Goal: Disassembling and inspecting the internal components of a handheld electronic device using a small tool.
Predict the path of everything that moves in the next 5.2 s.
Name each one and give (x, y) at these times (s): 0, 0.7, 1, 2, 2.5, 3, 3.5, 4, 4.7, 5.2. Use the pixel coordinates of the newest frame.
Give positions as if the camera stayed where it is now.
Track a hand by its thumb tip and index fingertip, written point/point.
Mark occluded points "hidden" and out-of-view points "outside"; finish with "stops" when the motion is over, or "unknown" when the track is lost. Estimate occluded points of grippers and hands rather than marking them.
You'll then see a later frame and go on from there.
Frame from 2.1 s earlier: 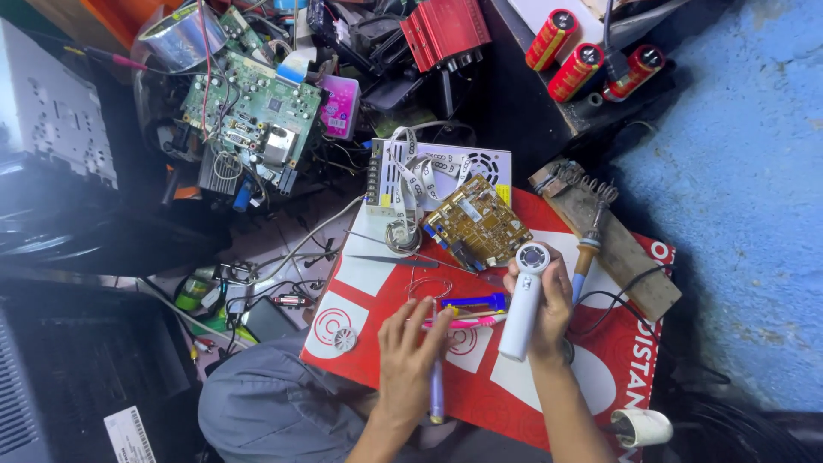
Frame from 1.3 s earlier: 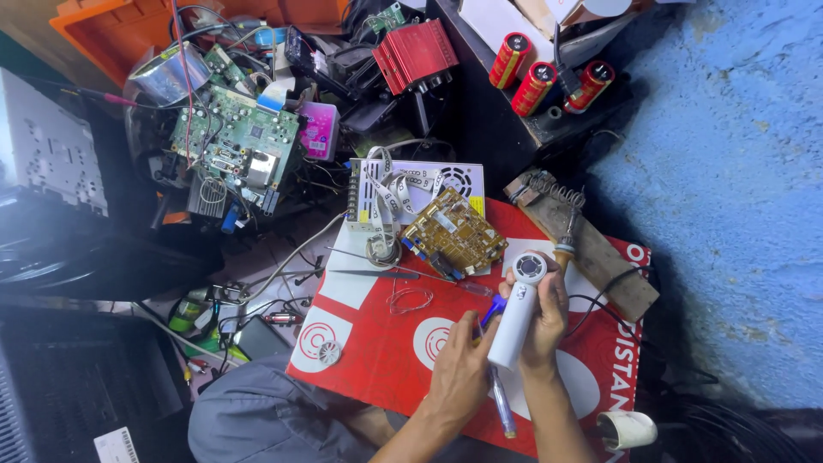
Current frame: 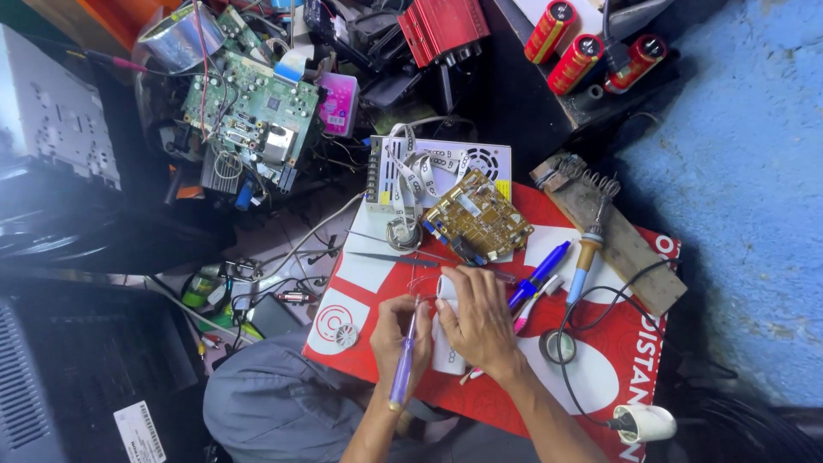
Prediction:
white handheld mini fan: (447, 324) (447, 320) (446, 321) (446, 320) (452, 321) (466, 338) (476, 330) (477, 332) (466, 331) (457, 316)
purple screwdriver: (405, 360) (392, 327) (394, 328) (395, 327) (384, 335) (393, 338) (396, 332) (397, 332) (391, 332) (397, 340)
left hand: (423, 307)/(413, 306) (434, 298)/(433, 289) (437, 296)/(435, 290) (437, 296)/(437, 292) (425, 304)/(427, 298) (433, 305)/(431, 292) (436, 301)/(435, 290) (438, 302)/(435, 290) (434, 306)/(434, 293) (435, 315)/(434, 296)
right hand: (439, 300)/(444, 270) (446, 292)/(449, 264) (450, 293)/(449, 264) (449, 295)/(446, 266) (448, 303)/(455, 270) (488, 326)/(487, 290) (497, 304)/(489, 272) (502, 320)/(501, 283) (499, 333)/(491, 291) (482, 311)/(480, 272)

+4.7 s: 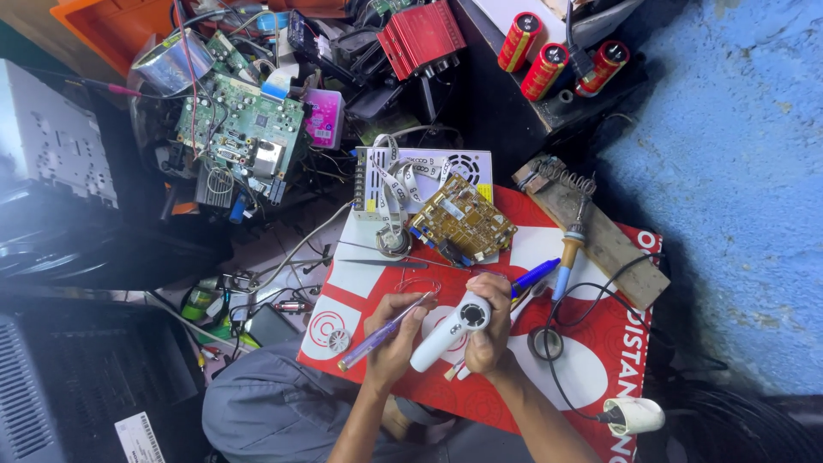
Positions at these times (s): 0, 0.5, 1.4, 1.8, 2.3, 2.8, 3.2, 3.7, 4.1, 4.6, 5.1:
white handheld mini fan: (450, 332) (443, 318) (431, 312) (431, 312) (433, 301) (437, 302) (444, 303) (445, 303) (445, 304) (440, 303) (438, 307)
purple screwdriver: (379, 336) (385, 343) (367, 321) (366, 318) (366, 331) (389, 356) (406, 356) (412, 355) (409, 356) (404, 353) (396, 344)
left hand: (421, 309)/(420, 297) (421, 317)/(420, 300) (403, 297)/(414, 294) (400, 297)/(412, 297) (400, 305)/(413, 300) (409, 316)/(414, 308) (425, 322)/(427, 308) (430, 321)/(432, 309) (427, 320)/(430, 307) (427, 318)/(418, 287) (423, 307)/(416, 295)
right hand: (481, 332)/(474, 292) (466, 312)/(464, 274) (425, 326)/(448, 258) (414, 329)/(452, 264) (456, 286)/(464, 247) (449, 300)/(450, 269) (465, 296)/(454, 271) (466, 293)/(453, 278) (466, 296)/(452, 274) (461, 296)/(449, 276) (427, 303)/(439, 271)

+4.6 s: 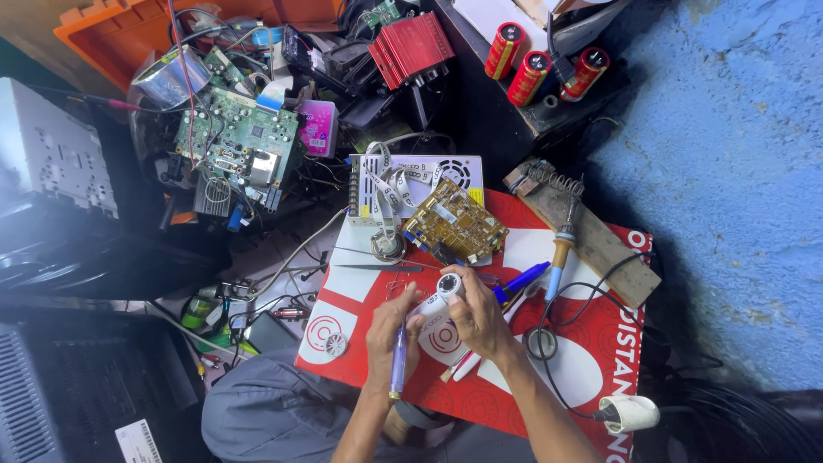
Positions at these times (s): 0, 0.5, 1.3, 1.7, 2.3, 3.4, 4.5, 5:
white handheld mini fan: (435, 304) (433, 307) (434, 324) (433, 325) (436, 324) (435, 328) (436, 322) (437, 319)
purple screwdriver: (400, 352) (392, 344) (391, 335) (387, 334) (395, 337) (396, 345) (423, 352) (430, 352)
left hand: (422, 318)/(413, 288) (418, 307)/(411, 296) (421, 306)/(417, 300) (419, 305)/(415, 300) (424, 306)/(421, 302) (425, 308)/(421, 312) (433, 309)/(432, 318) (432, 308)/(432, 317)
right hand: (454, 296)/(443, 277) (422, 304)/(434, 272) (433, 292)/(427, 273) (427, 296)/(431, 274) stops

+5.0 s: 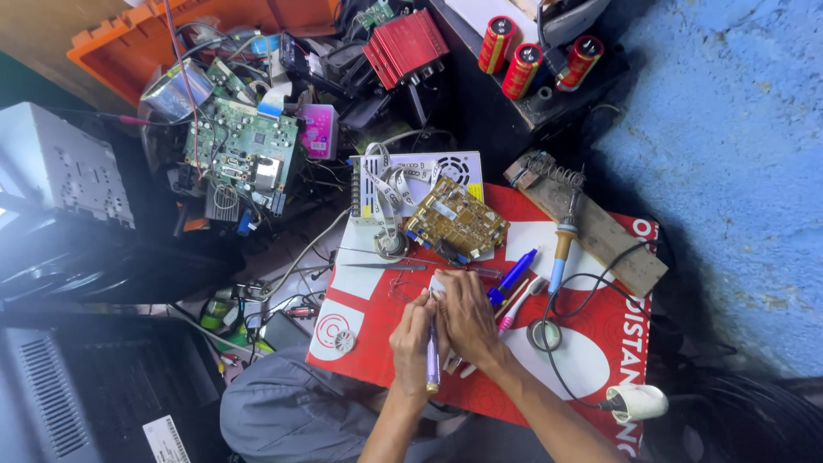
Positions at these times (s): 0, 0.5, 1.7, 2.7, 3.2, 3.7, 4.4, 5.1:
white handheld mini fan: (440, 315) (441, 314) (441, 312) (436, 320) (428, 334) (435, 319) (435, 314) (447, 343)
purple screwdriver: (432, 349) (438, 351) (445, 370) (414, 364) (390, 315) (436, 352) (407, 347) (386, 390)
left hand: (433, 306)/(434, 314) (436, 310)/(436, 317) (440, 324)/(436, 312) (421, 320)/(420, 321) (417, 303)/(414, 302) (428, 311)/(430, 320) (416, 304)/(412, 301) (431, 347)/(435, 326)
right hand: (435, 296)/(437, 278) (440, 297)/(436, 277) (443, 304)/(433, 278) (434, 304)/(424, 281) (426, 304)/(420, 287) (430, 305)/(425, 284) (437, 304)/(431, 270) (467, 332)/(458, 291)

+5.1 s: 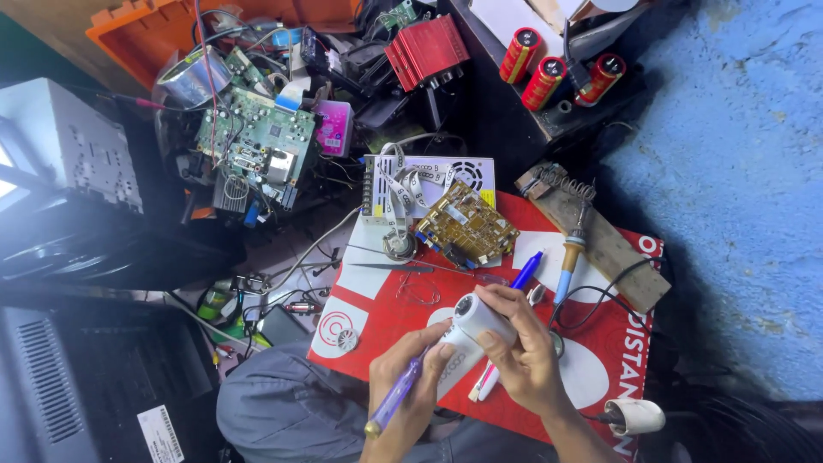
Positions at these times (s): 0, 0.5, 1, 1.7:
white handheld mini fan: (465, 342) (474, 344) (476, 346) (501, 339)
purple screwdriver: (403, 386) (419, 416) (438, 420) (451, 391)
left hand: (451, 346)/(453, 325) (463, 366)/(454, 341) (477, 365)/(458, 336) (508, 370)/(472, 324)
right hand: (486, 333)/(478, 292) (496, 350)/(490, 313) (501, 350)/(502, 319) (548, 381)/(585, 358)

